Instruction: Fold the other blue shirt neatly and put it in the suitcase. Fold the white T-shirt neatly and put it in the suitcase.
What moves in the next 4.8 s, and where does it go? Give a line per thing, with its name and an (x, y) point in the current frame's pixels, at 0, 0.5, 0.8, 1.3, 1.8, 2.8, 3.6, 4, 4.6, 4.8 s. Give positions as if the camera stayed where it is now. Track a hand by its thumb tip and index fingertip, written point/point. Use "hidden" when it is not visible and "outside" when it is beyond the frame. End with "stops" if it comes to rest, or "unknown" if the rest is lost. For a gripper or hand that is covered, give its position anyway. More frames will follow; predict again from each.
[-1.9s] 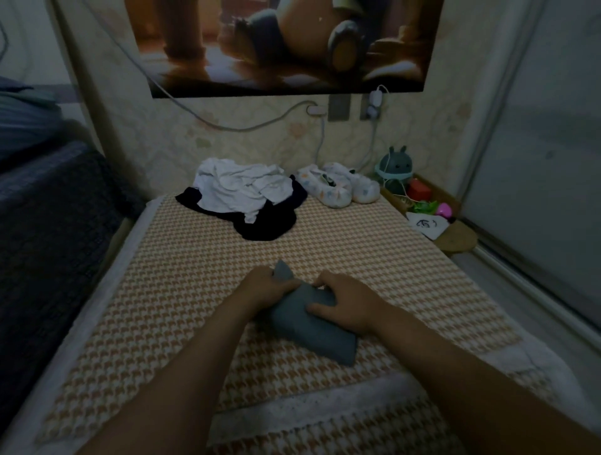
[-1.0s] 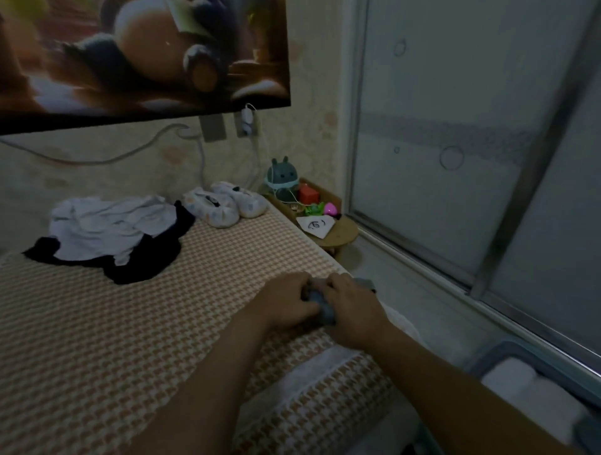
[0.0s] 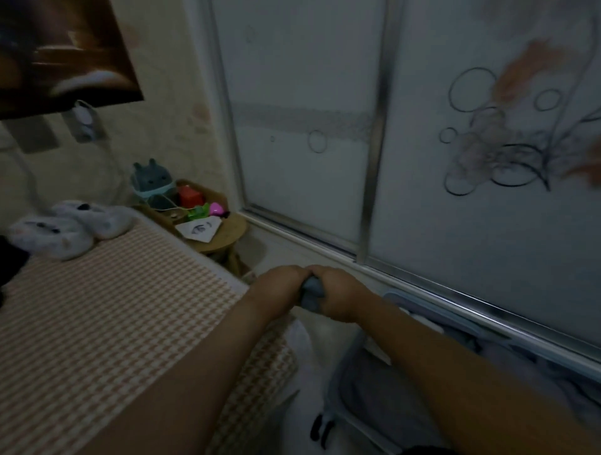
folded blue shirt: (312, 293) (389, 357) (385, 375) (379, 376) (372, 381) (368, 364) hidden hidden hidden hidden
left hand: (300, 285)/(308, 274) (378, 325)/(378, 317) (370, 355)/(376, 348) (382, 399)/(374, 361) (386, 397)/(382, 357) (335, 288)/(332, 282) outside outside outside outside
right hand: (305, 305)/(304, 280) (385, 349)/(387, 341) (390, 372)/(389, 370) (389, 370)/(395, 356) (373, 373)/(373, 365) (338, 293)/(335, 291) outside outside outside outside

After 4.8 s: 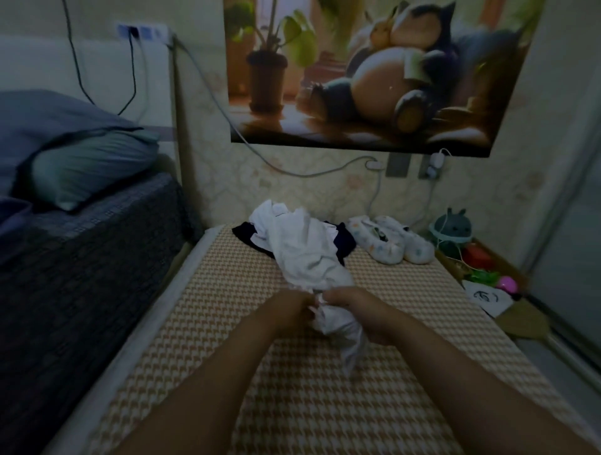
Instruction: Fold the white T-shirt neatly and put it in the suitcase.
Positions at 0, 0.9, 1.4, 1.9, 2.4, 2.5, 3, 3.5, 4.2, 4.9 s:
white printed T-shirt: (313, 267) (317, 344) (339, 329) (338, 328) (321, 326) (321, 325) (291, 312) (303, 313) (297, 356) (307, 384)
left hand: (316, 310)/(315, 310) (288, 289)/(285, 292) (305, 290)/(313, 271) (275, 313)/(279, 303) (312, 384)/(317, 345) (293, 361)/(310, 343) (247, 307)/(250, 293) (278, 333)/(288, 333) (257, 342)/(269, 318) (313, 363)/(334, 364)
right hand: (320, 294)/(314, 304) (315, 300)/(322, 301) (404, 292)/(428, 291) (341, 342)/(347, 310) (333, 315)/(318, 291) (335, 322)/(328, 309) (353, 301)/(353, 265) (324, 337)/(329, 340) (336, 338)/(333, 316) (322, 327)/(306, 303)

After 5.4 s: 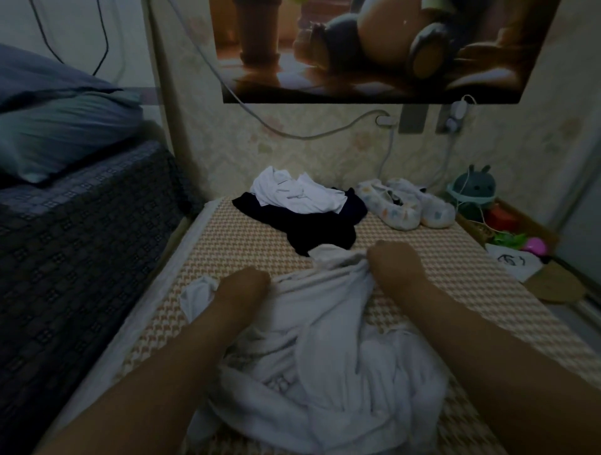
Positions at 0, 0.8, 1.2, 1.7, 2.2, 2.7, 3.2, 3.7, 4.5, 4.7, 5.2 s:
white printed T-shirt: (319, 356) (335, 332) (332, 330) (318, 323) (317, 316) (314, 318) (332, 306) (320, 307) (319, 311) (319, 310) (312, 320)
left hand: (264, 286)/(266, 285) (296, 229)/(297, 240) (295, 253)/(302, 242) (224, 239)/(226, 244) (274, 277)/(271, 265) (278, 326)/(283, 320) (289, 300)/(300, 286) (303, 355)/(307, 345) (289, 327)/(299, 306) (267, 328)/(289, 313) (263, 341)/(264, 314)
right hand: (387, 292)/(381, 279) (389, 238)/(386, 245) (375, 258)/(382, 225) (299, 292)/(304, 266) (325, 274)/(331, 253) (314, 347)/(343, 337) (410, 257)/(411, 265) (342, 360)/(363, 327) (366, 308)/(352, 302) (378, 309)/(363, 294) (377, 315)/(354, 294)

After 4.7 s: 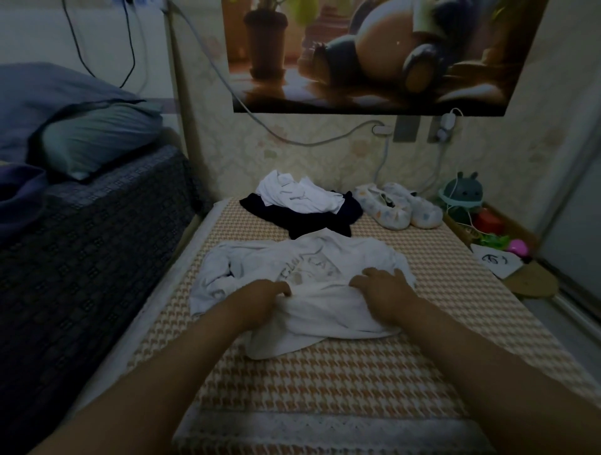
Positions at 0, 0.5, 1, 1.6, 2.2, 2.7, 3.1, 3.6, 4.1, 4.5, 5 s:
white printed T-shirt: (315, 293) (308, 300) (311, 334) (312, 304) (304, 290) (300, 288) (303, 290) (328, 303) (342, 297) (322, 295) (309, 301)
left hand: (270, 305)/(289, 295) (266, 316)/(268, 295) (280, 326)/(257, 353) (381, 305)/(374, 297) (378, 279)/(375, 270) (388, 242)/(389, 232) (400, 276)/(386, 282) (343, 237)/(336, 238) (354, 243)/(360, 215) (292, 238)/(298, 230) (280, 251)/(281, 232)
right hand: (365, 294)/(353, 281) (363, 296)/(345, 279) (353, 311)/(351, 324) (381, 273)/(387, 273) (403, 265)/(400, 256) (458, 248)/(455, 240) (414, 269)/(411, 256) (424, 253)/(424, 258) (388, 262)/(383, 251) (362, 251)/(356, 238) (331, 240)/(327, 239)

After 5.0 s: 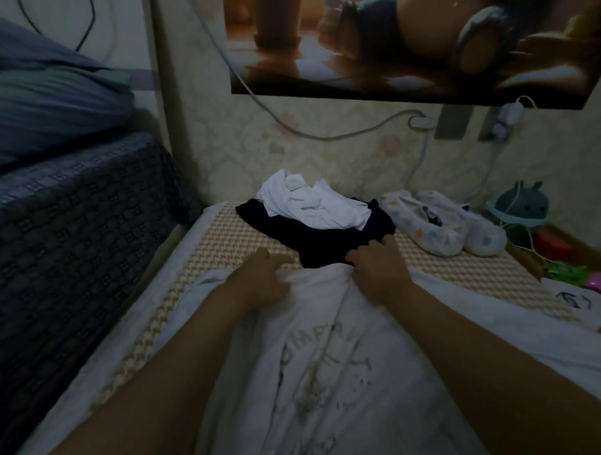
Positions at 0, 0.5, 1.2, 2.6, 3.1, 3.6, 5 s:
white printed T-shirt: (329, 366) (342, 377) (352, 385) (304, 350) (307, 349) (319, 386) outside
left hand: (289, 288)/(290, 258) (305, 284)/(301, 279) (345, 329)/(330, 313) (203, 259)/(204, 237) (216, 283)/(212, 255) (195, 372)/(189, 367) outside
right hand: (360, 273)/(355, 271) (369, 296)/(372, 270) (409, 284)/(413, 301) (263, 286)/(273, 260) (271, 282)/(280, 258) (278, 407)/(286, 351) outside

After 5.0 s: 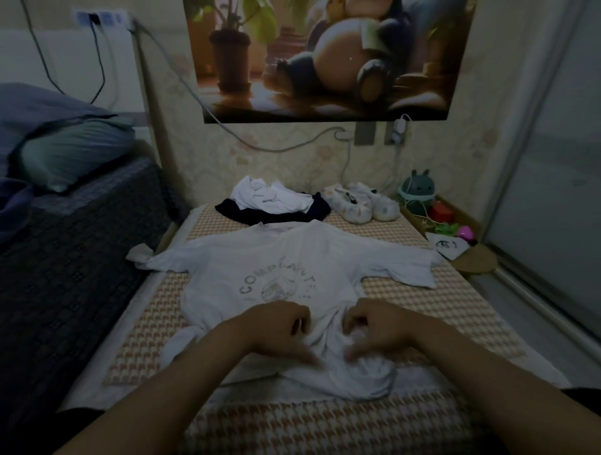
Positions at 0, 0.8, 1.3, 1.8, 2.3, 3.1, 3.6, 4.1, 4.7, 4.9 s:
white printed T-shirt: (282, 296) (285, 300) (286, 256) (284, 255) (272, 249) (277, 254) (293, 256) (293, 304) (283, 304) (288, 302)
left hand: (315, 357)/(303, 330) (235, 349)/(242, 333) (234, 222)/(228, 208) (262, 267)/(269, 258) (214, 217)/(197, 204) (208, 269)/(205, 261) (247, 275)/(256, 270) (264, 325)/(267, 329) (361, 286)/(359, 263) (364, 288)/(367, 262)
right hand: (343, 353)/(353, 337) (370, 335)/(361, 326) (342, 227)/(342, 228) (300, 258)/(293, 243) (289, 227)/(297, 212) (286, 280)/(276, 278) (345, 274)/(338, 273) (356, 300)/(356, 305) (392, 249)/(400, 258) (429, 268)/(428, 259)

